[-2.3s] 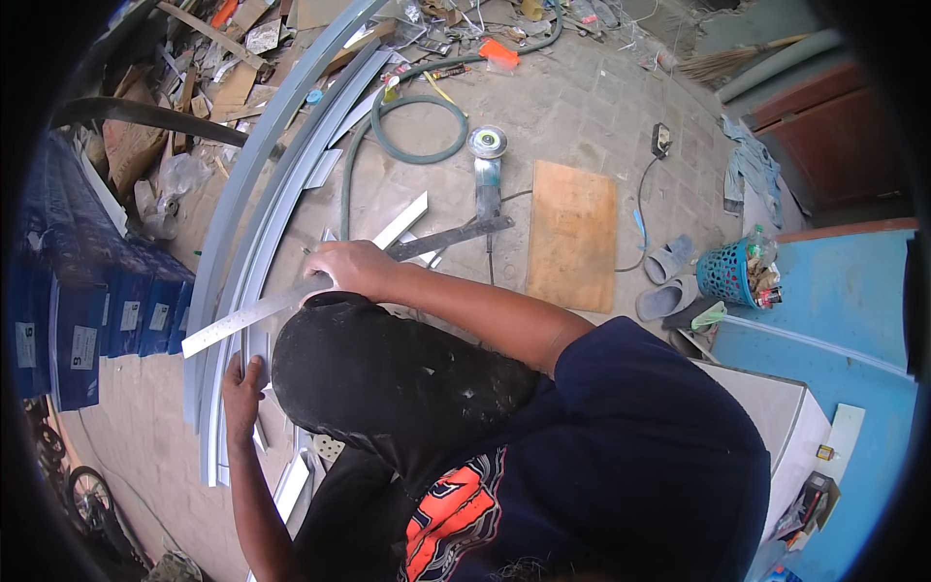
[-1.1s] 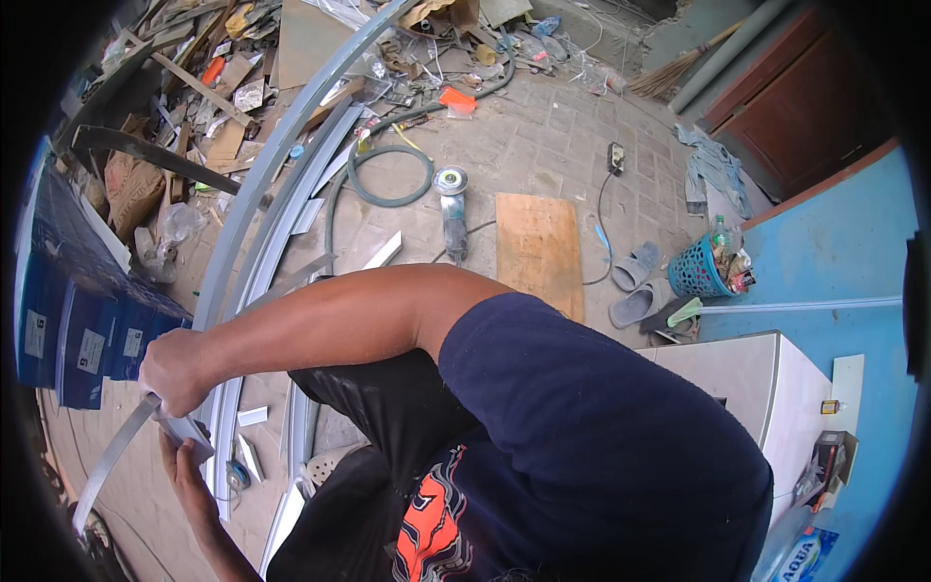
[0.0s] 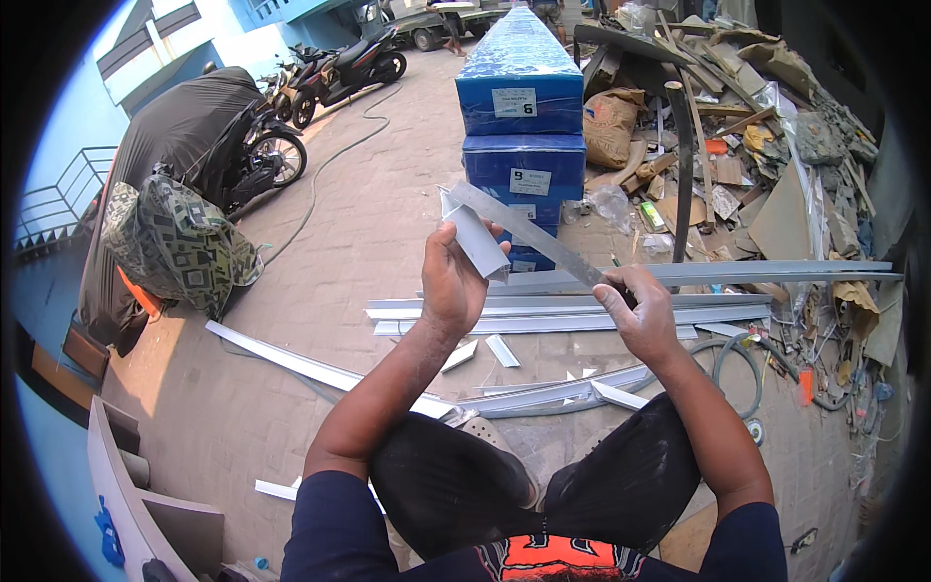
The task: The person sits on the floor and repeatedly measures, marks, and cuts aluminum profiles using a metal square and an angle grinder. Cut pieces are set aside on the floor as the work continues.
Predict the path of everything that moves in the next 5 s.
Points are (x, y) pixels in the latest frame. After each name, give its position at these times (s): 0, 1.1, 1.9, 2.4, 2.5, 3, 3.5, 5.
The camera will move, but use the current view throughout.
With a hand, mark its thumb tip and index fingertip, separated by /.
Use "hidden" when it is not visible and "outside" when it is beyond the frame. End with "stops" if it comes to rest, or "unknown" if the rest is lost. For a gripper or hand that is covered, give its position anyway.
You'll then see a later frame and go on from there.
long steel ruler: (585, 271) (586, 371) (597, 370) (601, 390) (602, 390) (602, 402) (605, 408) (575, 394)
short mitred aluminum profile piece: (476, 240) (482, 326) (538, 339) (551, 343) (552, 342) (544, 346) (547, 350) (548, 359)
dark green pencil: hidden (611, 332) (603, 341) (604, 361) (604, 361) (600, 369) (598, 375) (582, 362)
left hand: (443, 219)/(483, 213) (433, 311)/(461, 298) (498, 325)/(541, 313) (506, 328)/(540, 314) (506, 328)/(539, 313) (505, 336)/(534, 319) (509, 338)/(537, 327) (530, 348)/(553, 338)
right hand: (596, 289)/(607, 281) (592, 385)/(597, 346) (597, 386)/(583, 349) (597, 399)/(585, 365) (597, 400)/(585, 365) (599, 404)/(581, 371) (596, 408)/(579, 374) (577, 364)/(576, 356)

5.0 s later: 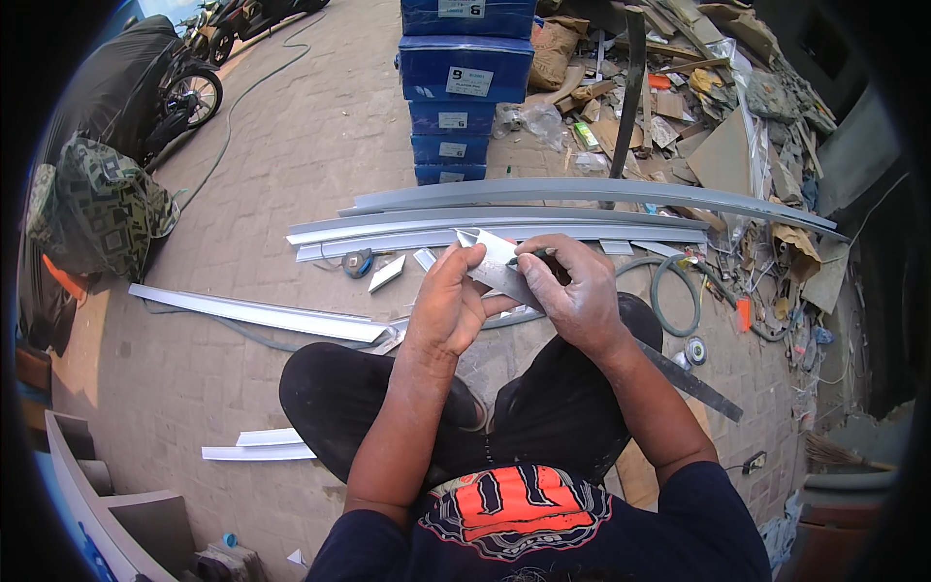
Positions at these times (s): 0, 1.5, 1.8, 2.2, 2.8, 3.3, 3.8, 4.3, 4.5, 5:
long steel ruler: (527, 294) (522, 294) (521, 293) (527, 297) (523, 294) (525, 292) (524, 292) (548, 295) (581, 310) (603, 262)
short mitred aluminum profile piece: (495, 256) (496, 259) (491, 262) (497, 262) (499, 258) (498, 253) (497, 254) (512, 259) (521, 263) (533, 248)
dark green pencil: (535, 256) (532, 263) (526, 256) (533, 247) (530, 251) (530, 251) (524, 251) (558, 225) (585, 254) (594, 209)
left hand: (475, 244)/(498, 234) (475, 246)/(495, 237) (475, 245)/(495, 235) (480, 247)/(499, 239) (478, 244)/(500, 239) (476, 245)/(501, 232) (476, 245)/(500, 231) (476, 245)/(500, 240) (487, 253)/(508, 248) (479, 264)/(502, 249)
right hand: (530, 258)/(527, 250) (529, 267)/(525, 252) (522, 264)/(518, 249) (525, 252)/(521, 240) (523, 256)/(520, 243) (522, 256)/(518, 243) (520, 257)/(513, 241) (549, 262)/(545, 241) (558, 304)/(572, 276) (571, 257)/(584, 231)

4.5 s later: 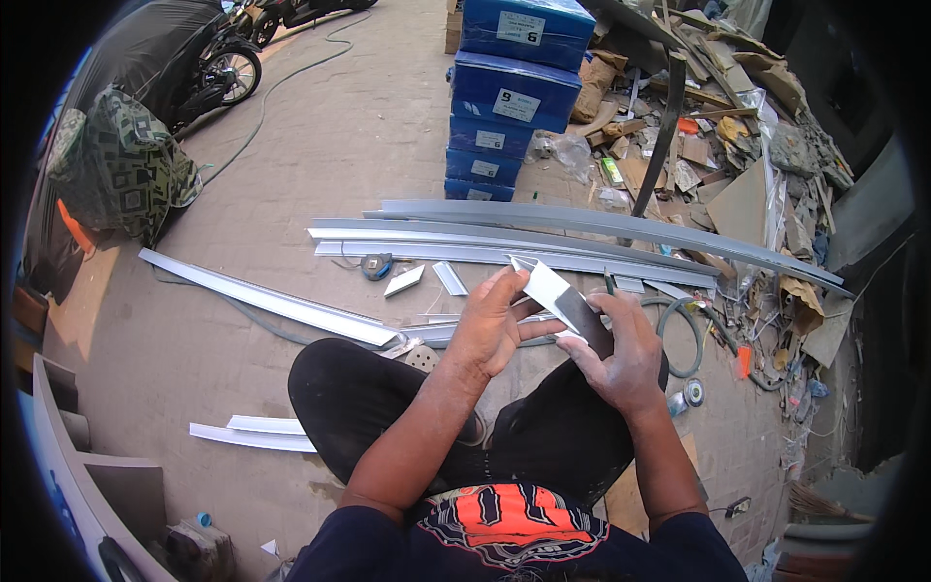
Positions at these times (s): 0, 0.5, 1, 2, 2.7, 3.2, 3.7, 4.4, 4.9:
long steel ruler: (599, 338) (626, 294) (621, 306) (571, 320) (571, 327) (570, 329) (569, 331) (555, 328) (555, 330)
short mitred aluminum profile piece: (547, 287) (565, 273) (555, 263) (504, 258) (508, 256) (509, 256) (505, 264) stops
dark green pencil: (610, 285) (625, 244) (618, 244) (588, 256) (581, 289) stops
left hand: (517, 272)/(536, 271) (515, 281)/(536, 270) (554, 310)/(546, 254) (524, 282)/(516, 248) (526, 282)/(526, 253) (527, 284)/(524, 253) (522, 285)/(522, 259) stops
right hand: (579, 330)/(595, 304) (598, 286)/(613, 263) (599, 295)/(609, 262) (557, 312)/(562, 278) (556, 326)/(569, 288) (554, 326)/(567, 288) (556, 328)/(570, 287) (577, 287)/(570, 275) (571, 291)/(564, 279)

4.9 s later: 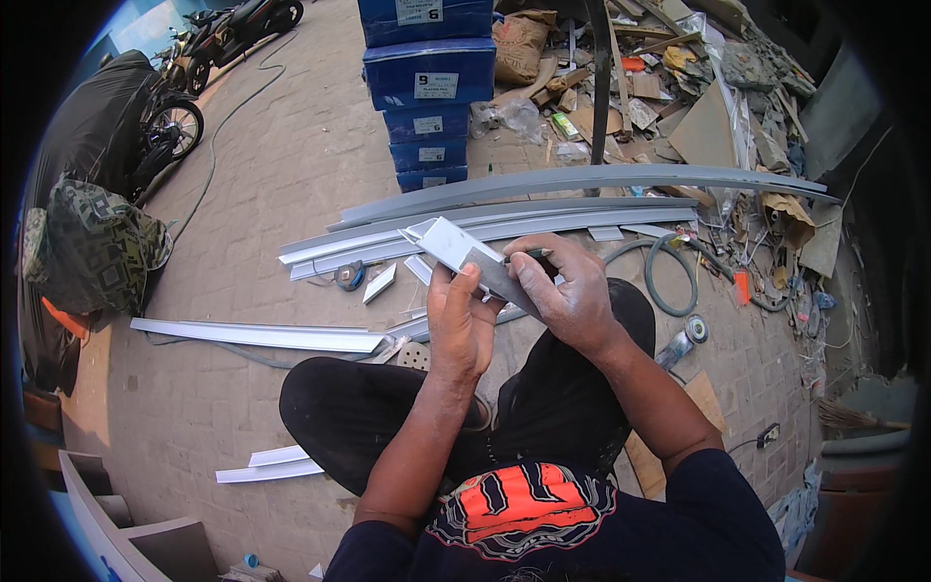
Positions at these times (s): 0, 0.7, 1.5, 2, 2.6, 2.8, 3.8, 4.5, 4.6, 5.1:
long steel ruler: (524, 300) (523, 298) (542, 272) (541, 327) (512, 305) stops
short mitred aluminum profile piece: (452, 247) (452, 247) (367, 257) (405, 245) (487, 138) (451, 133) (465, 190) (463, 291) stops
rusty metal try square: hidden hidden hidden hidden hidden (365, 325) (305, 295) (467, 337) (461, 346) (465, 337)
left hand: (470, 268)/(467, 239) (470, 268)/(466, 238) (361, 265)/(362, 251) (405, 244)/(397, 236) (450, 101)/(449, 108) (405, 152)/(409, 146) (286, 313)/(280, 303) (429, 295)/(416, 282) (432, 299)/(415, 289) (438, 296)/(428, 302)
right hand: (522, 258)/(514, 248) (523, 259)/(516, 247) (540, 277)/(540, 257) (557, 331)/(557, 327) (499, 144)/(479, 126) (461, 139)/(449, 124) (493, 207)/(493, 177) (489, 301)/(473, 267) (485, 302)/(468, 269) (481, 293)/(464, 267)

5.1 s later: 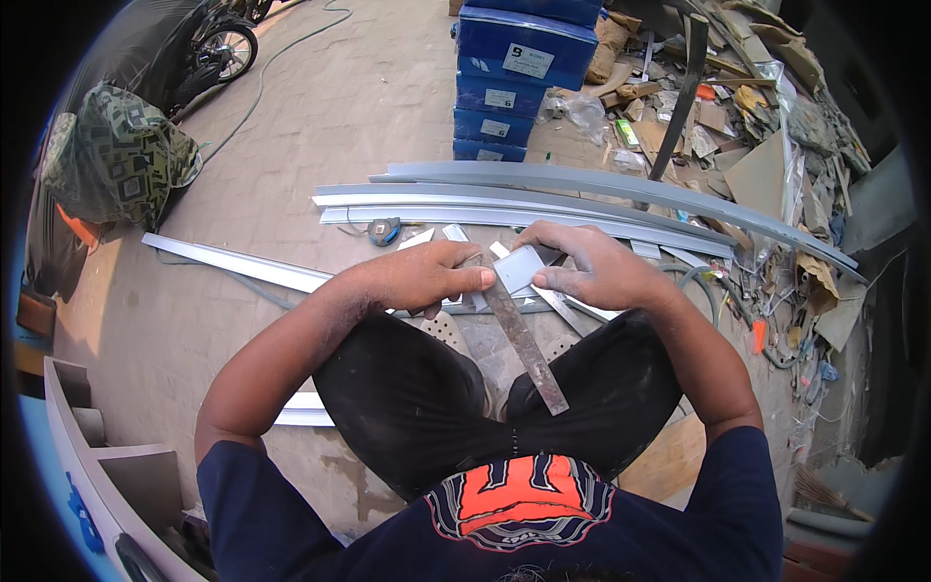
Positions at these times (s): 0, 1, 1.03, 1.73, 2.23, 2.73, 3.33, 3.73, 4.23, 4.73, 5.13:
short mitred aluminum profile piece: (514, 272) (516, 288) (516, 286) (520, 277) (521, 276) (523, 276) (520, 276) (520, 264) (522, 262) (533, 268) (511, 255)
rusty metal try square: (514, 323) (519, 337) (522, 337) (528, 329) (528, 326) (529, 325) (529, 321) (528, 322) (526, 315) (507, 301) (442, 182)
dark green pencil: hidden hidden hidden hidden hidden hidden (549, 270) (550, 253) (550, 235) (551, 219) (568, 198)
left hand: (496, 275)/(476, 277) (502, 284)/(494, 279) (502, 284)/(494, 279) (508, 284)/(492, 265) (508, 280)/(492, 264) (511, 278)/(497, 262) (507, 276)/(489, 249) (510, 275)/(494, 254) (504, 271)/(491, 254) (491, 269)/(472, 262) (416, 221)/(419, 195)
right hand: (540, 282)/(525, 250) (537, 294)/(526, 262) (536, 294)/(526, 262) (544, 282)/(526, 249) (540, 284)/(527, 252) (545, 286)/(526, 244) (538, 275)/(526, 254) (536, 287)/(525, 274) (541, 296)/(531, 286) (554, 258)/(548, 247) (567, 237)/(559, 230)

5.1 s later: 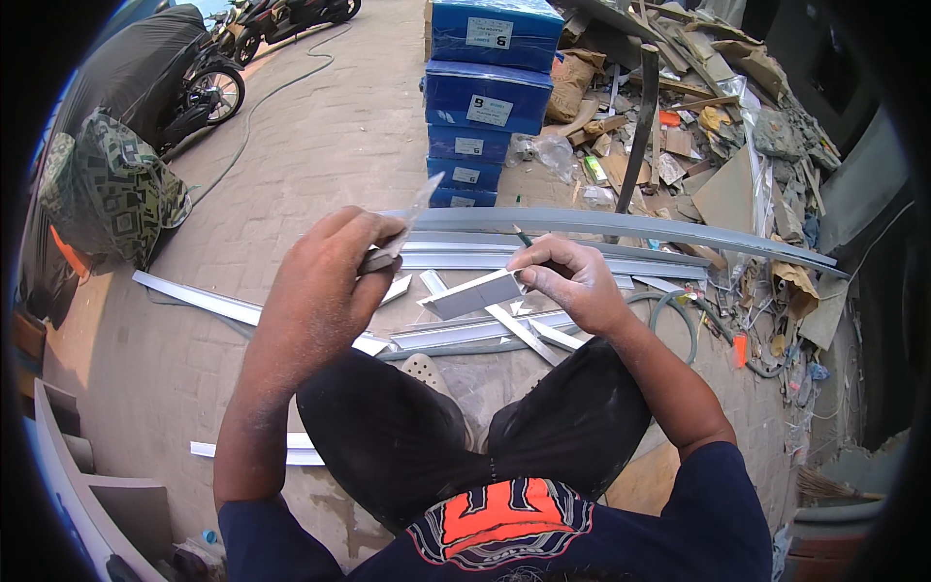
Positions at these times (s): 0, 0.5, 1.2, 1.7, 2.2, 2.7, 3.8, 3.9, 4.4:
short mitred aluminum profile piece: (474, 295) (442, 311) (442, 314) (443, 316) (446, 326) (445, 350) (373, 346) (372, 346) (381, 301)
rusty metal try square: (402, 233) (415, 301) (420, 300) (422, 303) (434, 321) (420, 331) (365, 317) (365, 316) (426, 309)
dark green pencil: (524, 239) (472, 241) (469, 248) (470, 251) (477, 259) (488, 293) hidden hidden hidden
left hand: (383, 268)/(386, 245) (424, 322)/(423, 298) (422, 322)/(428, 302) (425, 324)/(428, 306) (426, 346)/(437, 309) (398, 391)/(419, 344) (373, 341)/(373, 315) (371, 340)/(374, 314) (372, 284)/(387, 260)
right hand: (525, 275)/(518, 269) (473, 275)/(462, 275) (472, 281)/(463, 281) (474, 286)/(465, 285) (478, 298)/(466, 293) (482, 307)/(466, 292) (404, 334)/(406, 322) (403, 323)/(405, 312) (436, 284)/(424, 257)

